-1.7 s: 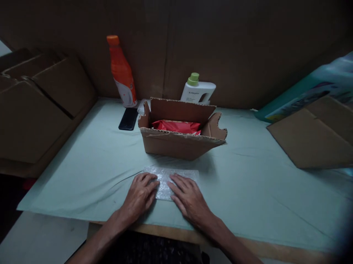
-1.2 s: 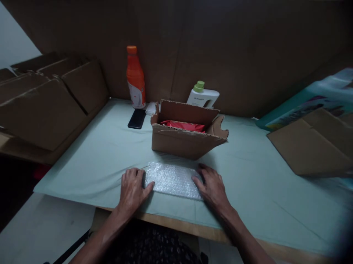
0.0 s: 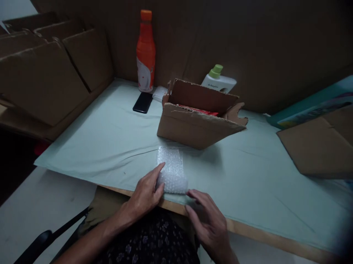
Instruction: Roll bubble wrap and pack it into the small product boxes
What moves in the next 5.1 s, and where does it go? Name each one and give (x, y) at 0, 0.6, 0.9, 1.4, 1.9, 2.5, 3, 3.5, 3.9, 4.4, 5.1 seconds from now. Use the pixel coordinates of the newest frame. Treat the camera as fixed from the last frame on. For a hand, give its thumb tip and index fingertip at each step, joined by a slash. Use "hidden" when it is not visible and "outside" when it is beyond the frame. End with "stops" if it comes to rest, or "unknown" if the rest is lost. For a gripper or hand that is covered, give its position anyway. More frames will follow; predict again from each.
bubble wrap sheet: (172, 172) (171, 174) (176, 178) (175, 175) (171, 181) (179, 185) (261, 87) (182, 113) (176, 111) (174, 111) (171, 110)
left hand: (162, 183)/(165, 163) (162, 190)/(166, 166) (165, 180)/(171, 168) (166, 174)/(164, 156) (165, 185)/(171, 169) (168, 194)/(172, 192) (170, 119)/(178, 115) (167, 124)/(175, 122) (167, 124)/(174, 122) (166, 122)/(175, 118) (171, 129)/(165, 110)
right hand: (188, 203)/(187, 189) (184, 193)/(173, 190) (183, 176)/(177, 175) (179, 175)/(181, 172) (188, 189)/(192, 165) (188, 190)/(183, 176) (272, 88)/(272, 84) (190, 113)/(191, 115) (173, 112)/(177, 113) (167, 115)/(171, 118) (208, 140)/(213, 130)

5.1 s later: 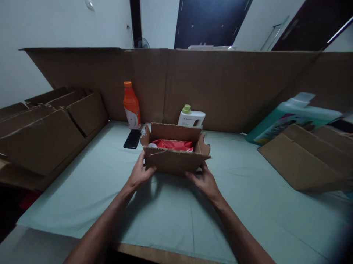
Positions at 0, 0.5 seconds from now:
small cardboard box with red packets: (174, 151) (161, 178)
left hand: (154, 164)/(148, 146) (136, 209)/(129, 194)
right hand: (188, 170)/(192, 159) (179, 195)/(181, 186)

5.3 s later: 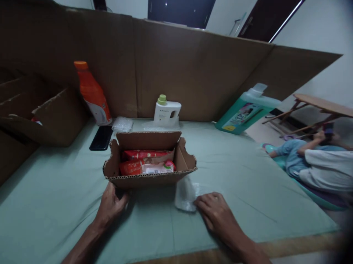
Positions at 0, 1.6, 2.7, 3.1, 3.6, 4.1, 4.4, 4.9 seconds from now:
small cardboard box with red packets: (150, 163) (151, 166) (156, 141) stops
bubble wrap sheet: (186, 195) outside (154, 216) (165, 211) (160, 255) (153, 246) (148, 254) (142, 225)
left hand: (129, 189)/(124, 184) outside (130, 166)/(126, 151) (137, 212)/(137, 196) (134, 202)/(139, 206) outside/(149, 245) outside/(148, 254) (134, 240)/(134, 214)

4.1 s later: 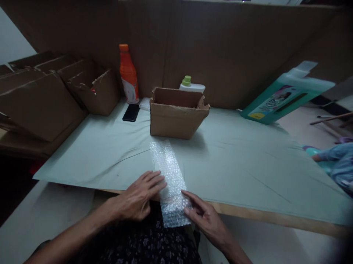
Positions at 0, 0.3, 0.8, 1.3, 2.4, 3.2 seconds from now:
bubble wrap sheet: (171, 185) (168, 185) (164, 170) (163, 166) (162, 181) (198, 145)
left hand: (147, 202)/(168, 183) (156, 204)/(167, 189) (157, 181)/(157, 167) (156, 183)/(154, 165) (156, 179)/(149, 166) (161, 125)/(161, 104)
right hand: (185, 207)/(181, 192) (189, 204)/(181, 198) (175, 191)/(168, 182) (172, 184)/(165, 180) (169, 174)/(167, 173) (203, 145)/(203, 142)

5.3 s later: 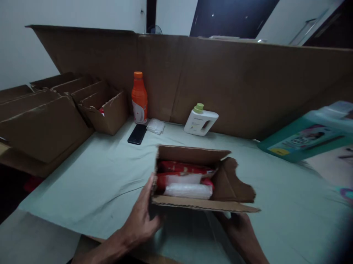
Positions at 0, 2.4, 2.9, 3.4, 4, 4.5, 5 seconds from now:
small cardboard box with red packets: (193, 183) (82, 138) stops
bubble wrap sheet: (188, 191) hidden (164, 122) stops
right hand: (213, 201)/(212, 198) (114, 183)/(110, 179) (116, 181)/(111, 180) (116, 180)/(112, 179) stops

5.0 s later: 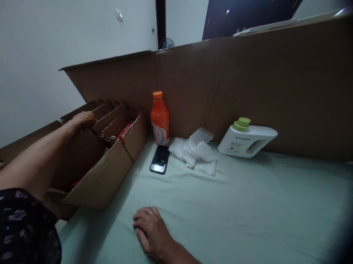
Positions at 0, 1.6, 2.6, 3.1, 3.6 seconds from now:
bubble wrap piece: hidden (36, 124) (174, 140) stops
left hand: (106, 115)/(103, 113) (45, 137)/(47, 133) unknown
right hand: (137, 232)/(132, 231) (136, 228)/(131, 231) (136, 225)/(136, 225) unknown

